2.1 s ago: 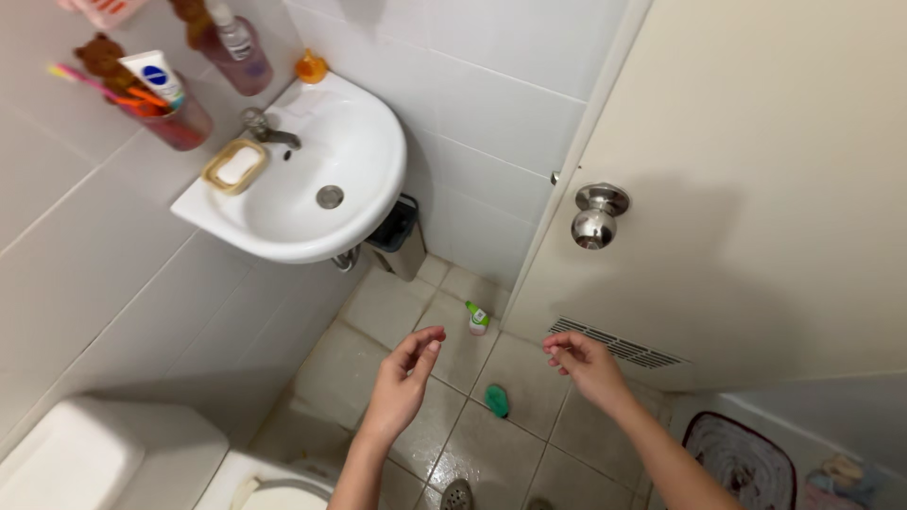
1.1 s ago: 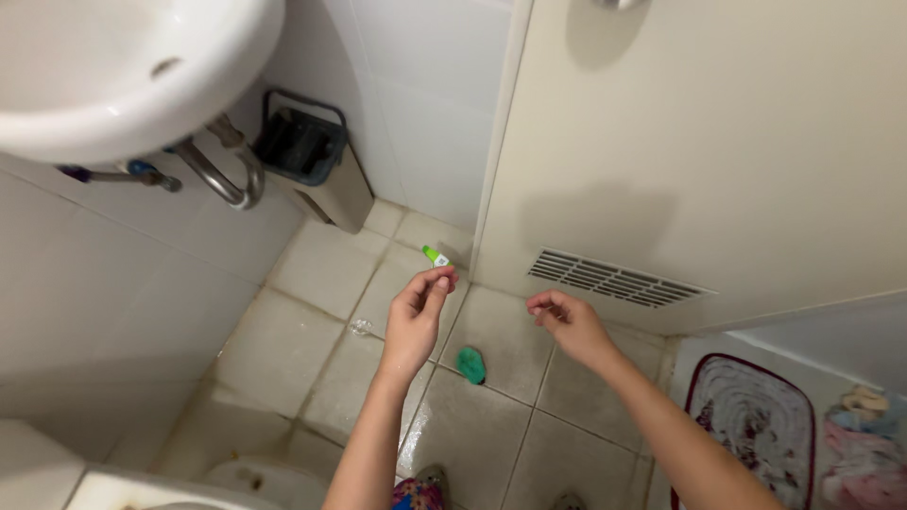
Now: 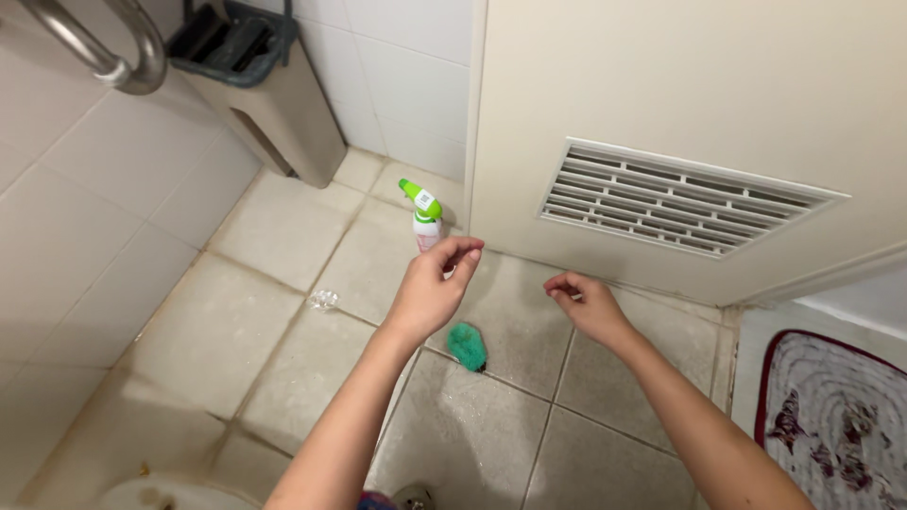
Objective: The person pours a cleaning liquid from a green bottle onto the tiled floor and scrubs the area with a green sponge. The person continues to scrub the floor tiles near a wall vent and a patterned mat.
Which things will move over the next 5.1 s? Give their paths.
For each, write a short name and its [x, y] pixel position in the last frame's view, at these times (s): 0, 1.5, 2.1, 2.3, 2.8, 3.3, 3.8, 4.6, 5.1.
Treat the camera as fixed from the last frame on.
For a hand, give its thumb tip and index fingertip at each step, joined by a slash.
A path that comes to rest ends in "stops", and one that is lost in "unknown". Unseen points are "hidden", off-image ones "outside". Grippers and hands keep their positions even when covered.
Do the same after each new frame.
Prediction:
spray bottle with green trigger head: [427, 218] [455, 200] [458, 217] [460, 232] [451, 261] [446, 290] [442, 327] [458, 338] [462, 350]
green scrub sponge: [468, 346] [468, 346] [468, 346] [468, 346] [468, 346] [468, 346] [481, 328] [575, 323] [583, 332]
left hand: [477, 254]/[479, 245] [424, 240]/[426, 229] [420, 253]/[423, 243] [430, 260]/[431, 244] [459, 290]/[413, 240] [467, 304]/[450, 259] [459, 327]/[456, 296] [474, 339]/[471, 317] [481, 345]/[480, 322]
right hand: [554, 292]/[547, 288] [454, 209]/[473, 176] [454, 222]/[464, 204] [457, 236]/[469, 218] [451, 267]/[460, 239] [444, 301]/[452, 271] [480, 337]/[480, 314] [570, 353]/[565, 326] [519, 339]/[514, 334]

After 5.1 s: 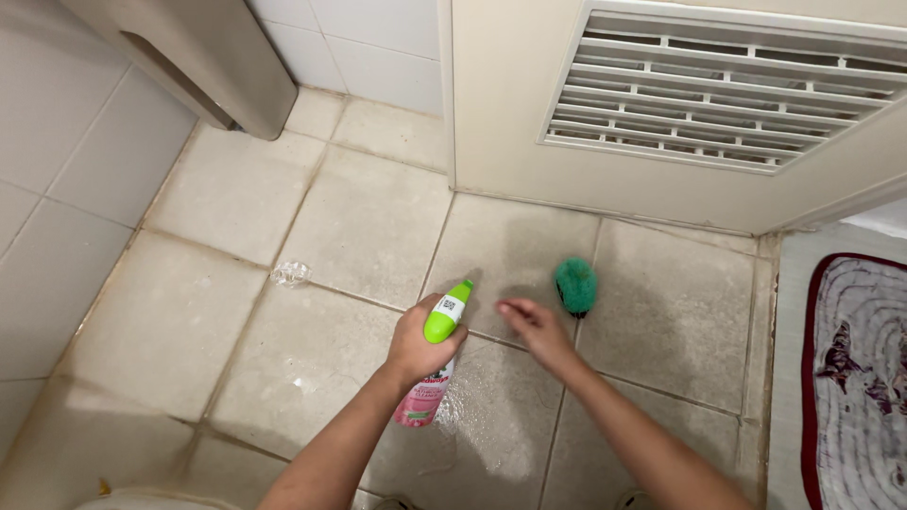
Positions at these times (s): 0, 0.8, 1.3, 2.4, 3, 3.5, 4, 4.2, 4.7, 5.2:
spray bottle with green trigger head: [439, 337] [459, 333] [449, 353] [439, 358] [423, 319] [370, 264] stops
green scrub sponge: [575, 286] [575, 286] [575, 286] [572, 287] [564, 289] [565, 295] [554, 298] [520, 307] [575, 310] [471, 326]
left hand: [461, 328]/[455, 300] [471, 347]/[466, 304] [466, 354]/[462, 324] [464, 336]/[456, 335] [441, 316]/[438, 298] [391, 261]/[364, 233] [395, 301]/[326, 274] [411, 326]/[385, 314] [477, 262]/[464, 248] [469, 278]/[469, 256]
right hand: [504, 310]/[497, 305] [483, 288]/[474, 299] [480, 303]/[492, 315] [575, 284]/[577, 285] [546, 315]/[561, 295] [558, 315]/[566, 288] [547, 319]/[557, 293] [518, 329]/[521, 302] [570, 333]/[576, 307] [469, 352]/[467, 324]

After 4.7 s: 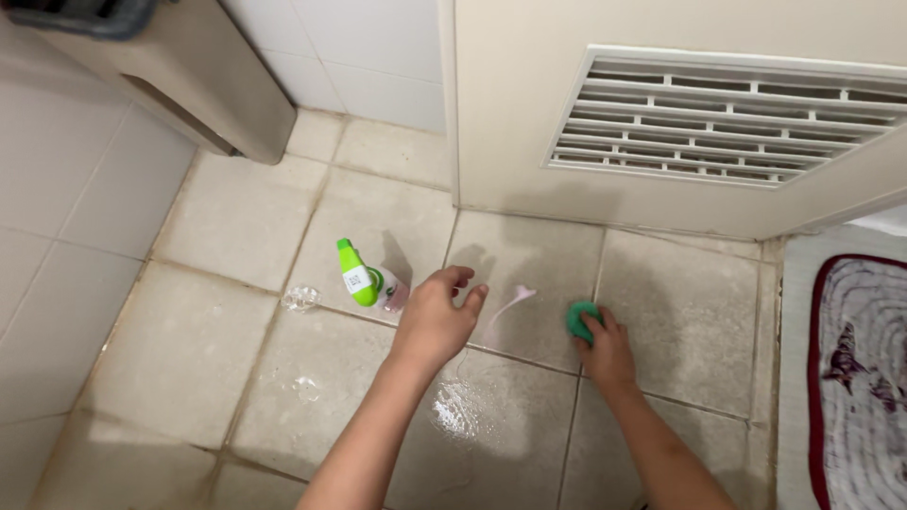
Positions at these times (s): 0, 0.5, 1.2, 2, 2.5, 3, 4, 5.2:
green scrub sponge: [582, 319] [479, 341] [529, 316] [546, 328] [511, 346] [521, 338] [575, 313] [566, 358]
left hand: [481, 288]/[468, 273] [474, 302]/[473, 279] [478, 303]/[477, 282] [473, 303]/[474, 282] [472, 303]/[473, 282] [472, 305]/[472, 286] [482, 303]/[483, 283] [491, 304]/[492, 286]
right hand: [578, 341]/[583, 315] [479, 366]/[475, 338] [529, 344]/[530, 315] [539, 354]/[546, 325] [515, 376]/[509, 347] [518, 364]/[519, 335] [579, 339]/[572, 311] [576, 394]/[560, 359]

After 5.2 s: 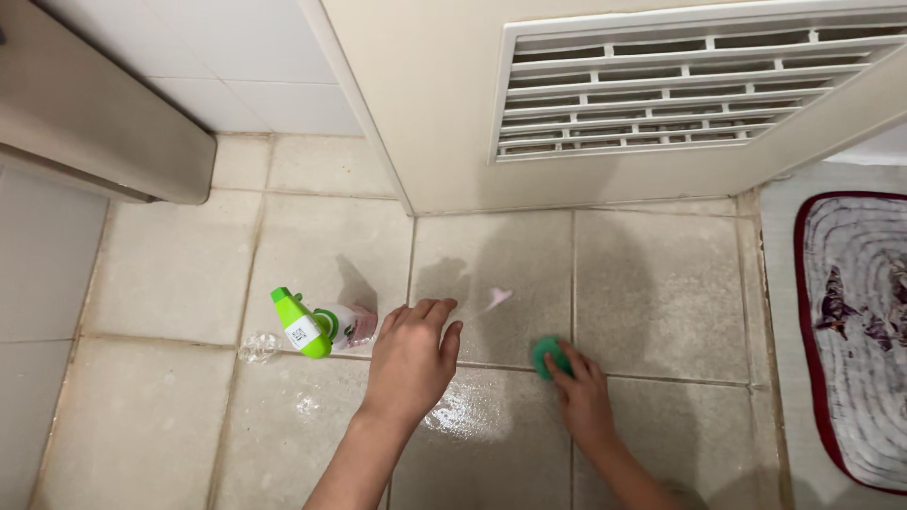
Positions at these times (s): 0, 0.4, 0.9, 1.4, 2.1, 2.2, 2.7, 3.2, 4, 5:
green scrub sponge: [550, 356] [554, 299] [535, 329] [521, 267] [509, 304] [513, 272] [483, 348] [508, 246] [518, 247] [546, 238]
left hand: [454, 326]/[453, 304] [454, 327]/[454, 304] [458, 323]/[457, 300] [456, 321]/[454, 299] [445, 328]/[445, 306] [445, 330]/[442, 308] [440, 329]/[439, 307] [437, 333]/[435, 311] [429, 332]/[426, 310] [420, 332]/[417, 312]
right hand: [568, 388]/[545, 355] [571, 328]/[549, 300] [549, 358]/[531, 329] [532, 291]/[515, 267] [532, 332]/[508, 307] [525, 296]/[508, 271] [505, 372]/[481, 346] [515, 271]/[506, 247] [522, 271]/[517, 245] [544, 262]/[545, 235]

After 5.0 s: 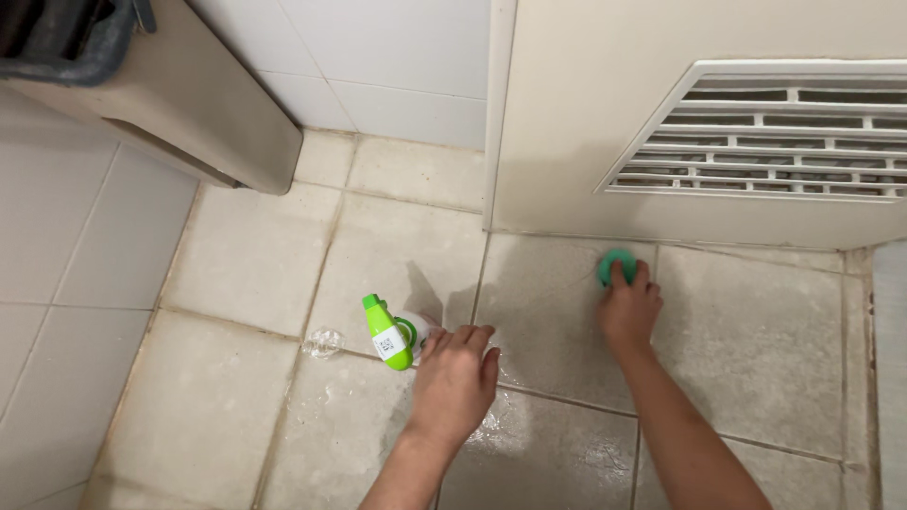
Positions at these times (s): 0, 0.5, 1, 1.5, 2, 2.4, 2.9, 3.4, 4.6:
green scrub sponge: [616, 268] [502, 255] [606, 249] [600, 243] [493, 237] [514, 314] [502, 272] [530, 309] [486, 360]
left hand: [492, 353]/[490, 331] [502, 352]/[501, 332] [505, 350]/[506, 327] [506, 351]/[507, 329] [493, 350]/[493, 328] [485, 351]/[485, 328] [481, 352]/[481, 329] [474, 353]/[473, 329] [464, 385]/[461, 363]
right hand: [611, 292]/[615, 264] [507, 288]/[503, 253] [606, 276]/[609, 246] [586, 264]/[602, 238] [497, 266]/[491, 235] [536, 349]/[511, 312] [517, 298]/[499, 270] [551, 339]/[528, 310] [504, 389]/[482, 364]

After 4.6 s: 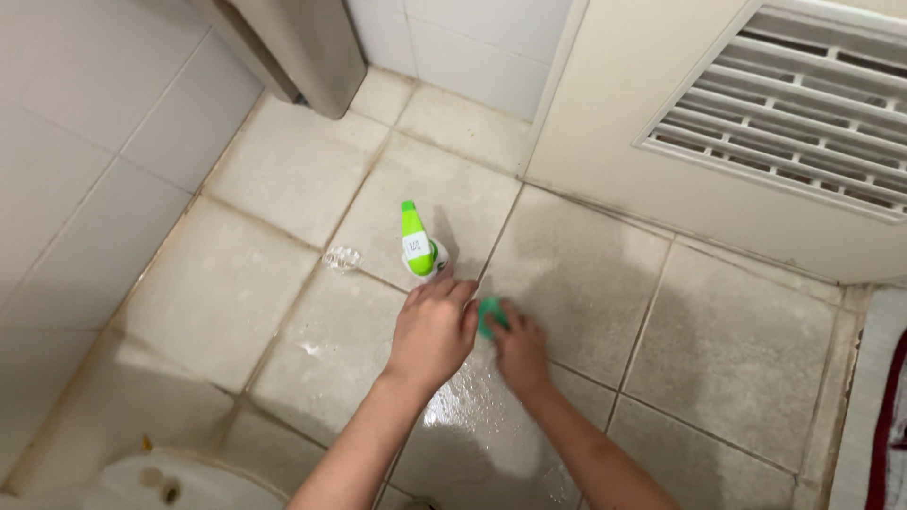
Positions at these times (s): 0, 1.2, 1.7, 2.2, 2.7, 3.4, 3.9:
green scrub sponge: [490, 316] [492, 334] [493, 331] [516, 353] [487, 289] [494, 333] [487, 298]
left hand: [473, 304]/[475, 286] [463, 292]/[464, 276] [462, 293]/[462, 275] [461, 294]/[462, 277] [455, 299]/[455, 283] stops
right hand: [501, 345]/[486, 318] [520, 359]/[490, 339] [508, 355]/[483, 334] [535, 377]/[514, 353] [501, 314]/[483, 288] [516, 362]/[490, 334] [494, 326]/[479, 305]

